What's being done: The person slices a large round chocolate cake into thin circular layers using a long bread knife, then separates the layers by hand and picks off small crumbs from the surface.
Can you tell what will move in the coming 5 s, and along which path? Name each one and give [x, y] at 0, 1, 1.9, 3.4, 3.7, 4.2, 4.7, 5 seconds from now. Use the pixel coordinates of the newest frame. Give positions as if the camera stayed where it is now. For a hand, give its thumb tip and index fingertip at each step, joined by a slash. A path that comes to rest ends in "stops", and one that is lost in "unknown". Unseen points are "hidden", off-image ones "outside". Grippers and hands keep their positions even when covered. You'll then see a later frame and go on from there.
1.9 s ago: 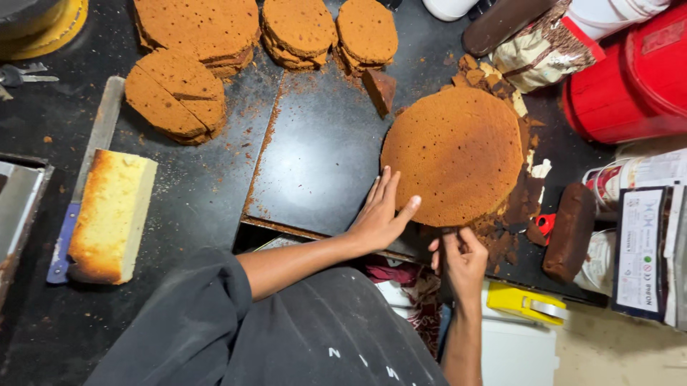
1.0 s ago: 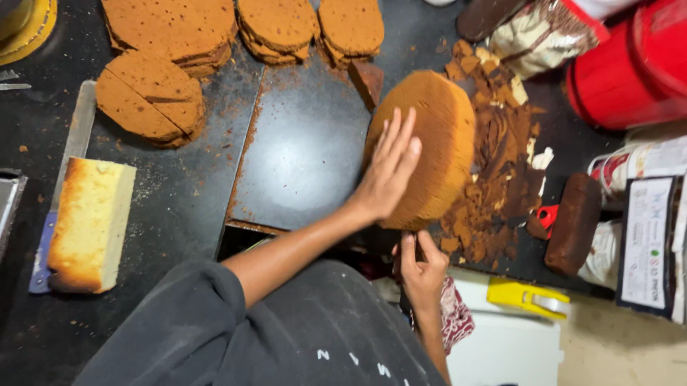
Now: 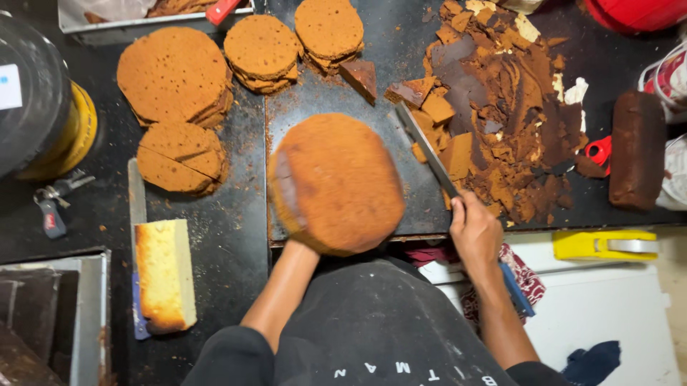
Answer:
large round chocolate cake: [336, 184] [346, 161] [338, 153] [338, 153] [338, 153] [338, 153] [346, 161] [341, 165]
long serrated bread knife: [442, 177] [459, 140] [410, 177] [406, 171] [410, 171] [471, 155] [455, 170] [449, 174]
stack of pieced-together cake slices: [181, 158] [181, 158] [181, 158] [115, 135] [111, 135] [122, 164] stops
left hand: [287, 165]/[311, 148] [307, 154]/[267, 137] [223, 140]/[151, 114] [153, 139]/[168, 123] [153, 130]/[160, 120] [296, 176]/[265, 159] [327, 175]/[296, 163] [312, 167]/[287, 160]
right hand: [456, 200]/[457, 195] [469, 167]/[472, 162] [417, 210]/[420, 197] [416, 207]/[418, 194] [419, 206]/[421, 192] [466, 198]/[468, 182] [453, 213]/[451, 197] [450, 216]/[449, 197]

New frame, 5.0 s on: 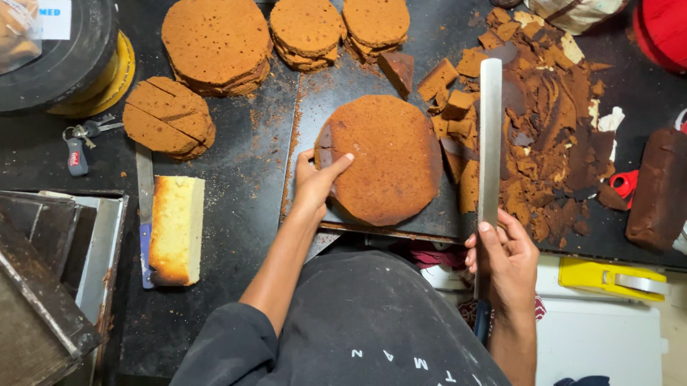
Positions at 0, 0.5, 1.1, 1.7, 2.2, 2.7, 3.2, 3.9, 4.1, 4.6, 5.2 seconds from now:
large round chocolate cake: [379, 160] [360, 157] [367, 157] [404, 155] [386, 151] stops
long serrated bread knife: [488, 184] [488, 179] [435, 197] [401, 198] [393, 202] [386, 203] [384, 212] [466, 182] [440, 189] [436, 181] [433, 182]
left hand: [350, 157]/[324, 147] [327, 152]/[302, 140] [313, 138]/[300, 121] [370, 205]/[337, 149] [365, 202]/[334, 151] [360, 172]/[330, 150] [363, 165]/[326, 151] [348, 150]/[321, 131] [407, 171]/[386, 139] stops
right hand: [483, 227]/[484, 208] [485, 224]/[485, 202] [440, 231]/[445, 209] [414, 230]/[416, 204] [411, 239]/[412, 214] [401, 239]/[403, 213] [395, 246]/[398, 220] [467, 228]/[476, 205] [452, 229]/[454, 203] [449, 222]/[450, 197] [446, 222]/[447, 197]

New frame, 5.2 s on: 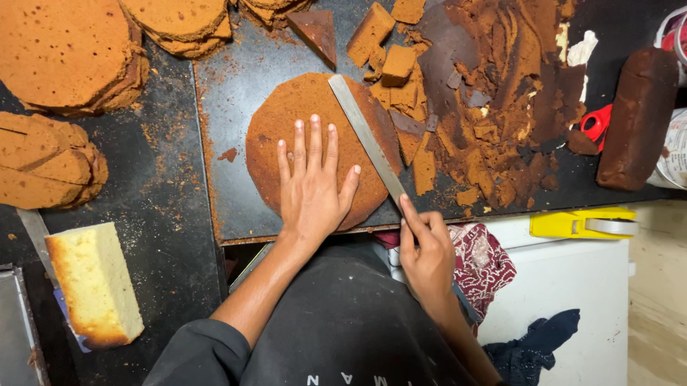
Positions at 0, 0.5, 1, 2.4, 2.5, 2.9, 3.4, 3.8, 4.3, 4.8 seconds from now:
long serrated bread knife: [388, 175] [398, 175] [401, 172] [430, 175] [428, 178] [409, 182] [383, 175] [386, 163] [380, 158] [377, 169]
yellow loaf cake: [94, 285] [94, 285] [94, 285] [94, 285] [94, 285] [94, 285] [48, 256] outside outside outside
left hand: [356, 169]/[329, 126] [357, 168]/[330, 122] [356, 172]/[331, 125] [284, 157]/[225, 121] [275, 157]/[222, 119] [130, 196]/[62, 180] [87, 261]/outside outside outside [173, 151]/[111, 142]
right hand: [403, 222]/[403, 195] [412, 219]/[412, 193] [412, 215]/[415, 189] [432, 219]/[440, 200] [425, 220]/[434, 200] [407, 227]/[414, 206] [387, 219]/[390, 197] [387, 207]/[393, 186] [381, 205]/[386, 184] [381, 215]/[385, 195]

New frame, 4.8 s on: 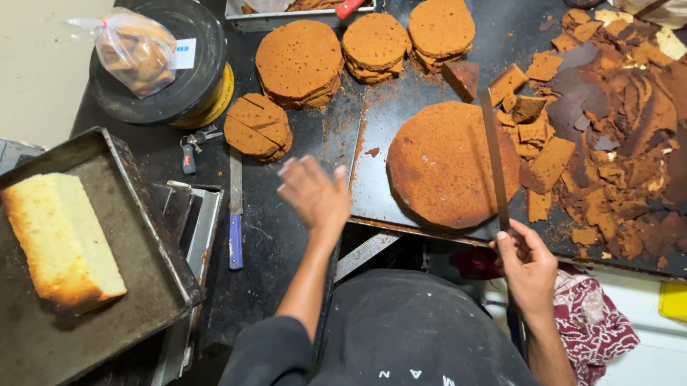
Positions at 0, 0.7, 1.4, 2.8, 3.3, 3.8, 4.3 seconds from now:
large round chocolate cake: [453, 165] [460, 171] [532, 172] [341, 213] [357, 220] [433, 206] [438, 186]
long serrated bread knife: [500, 195] [559, 190] [590, 234] [521, 172] [575, 160] [558, 192] [535, 227]
dark triangular cake wedge: [462, 78] [462, 78] [462, 78] [528, 93] [580, 77] hidden hidden
pile of cake trimmings: [606, 145] [606, 145] [606, 145] [640, 171] [660, 166] [641, 166] [626, 173]
left hand: [339, 168]/[303, 157] [429, 191]/[403, 169] [461, 132]/[470, 144] [312, 194]/[334, 186] [323, 200]/[346, 191] [392, 177]/[418, 172] [373, 156]/[391, 158]
right hand: [503, 235]/[506, 221] [549, 246]/[563, 229] [574, 273]/[591, 257] [535, 198]/[529, 190] [584, 183]/[582, 174] [561, 221]/[558, 214] [543, 248]/[547, 239]

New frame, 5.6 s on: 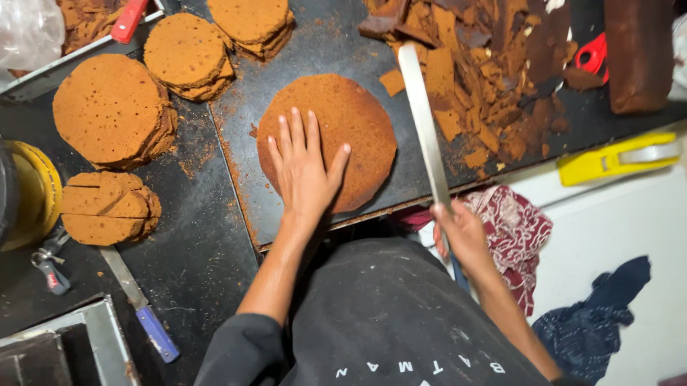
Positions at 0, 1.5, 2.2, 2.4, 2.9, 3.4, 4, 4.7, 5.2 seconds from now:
large round chocolate cake: [326, 143] [330, 147] [344, 144] [342, 143] [343, 147] [338, 146] [341, 139] stops
long serrated bread knife: [434, 166] [417, 174] [413, 175] [403, 172] [402, 184] [399, 185] [391, 189] [400, 194] [399, 196]
left hand: [346, 149]/[309, 114] [336, 86]/[321, 70] [331, 90]/[321, 77] [327, 88]/[316, 79] [321, 91]/[307, 88] [315, 92]/[298, 97] [299, 105]/[280, 98] [298, 109]/[279, 105] [279, 143]/[267, 131]
right hand: [435, 210]/[427, 217] [449, 225]/[441, 203] [430, 209]/[429, 191] [420, 200]/[422, 181] [424, 215]/[422, 195] [422, 217]/[417, 202] [406, 207]/[399, 192] [424, 219]/[416, 203] [423, 220]/[415, 205]

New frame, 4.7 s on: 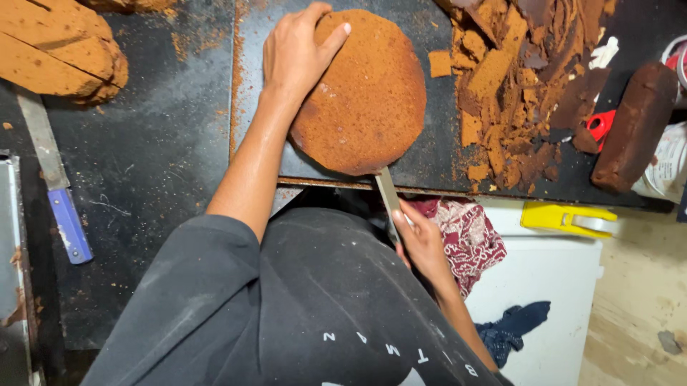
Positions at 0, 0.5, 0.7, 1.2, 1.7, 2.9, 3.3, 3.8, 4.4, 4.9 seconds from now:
large round chocolate cake: [356, 92] [355, 89] [352, 77] [356, 74] [360, 78] [365, 68] stops
long serrated bread knife: [383, 178] [381, 178] [367, 169] [359, 166] [357, 167] [344, 153] [338, 153] [320, 139] [364, 103] [445, 101]
stack of pieced-together cake slices: [59, 48] [59, 48] [59, 48] [59, 48] [59, 48] [59, 48] [59, 48] [59, 48] outside outside
left hand: [345, 28]/[326, 8] [304, 49]/[296, 26] [298, 51]/[279, 17] [293, 47]/[278, 16] [282, 107]/[260, 77] [161, 62]/[152, 55] [164, 63]/[157, 55] [162, 46]/[146, 34] outside/[57, 6] outside
right hand: [394, 212]/[390, 193] [393, 213]/[389, 195] [374, 186]/[372, 169] [365, 182]/[366, 167] [366, 192]/[364, 175] [358, 180]/[356, 163] [357, 185]/[354, 167] [358, 186]/[356, 169] [391, 177]/[386, 155] [440, 170]/[442, 147]

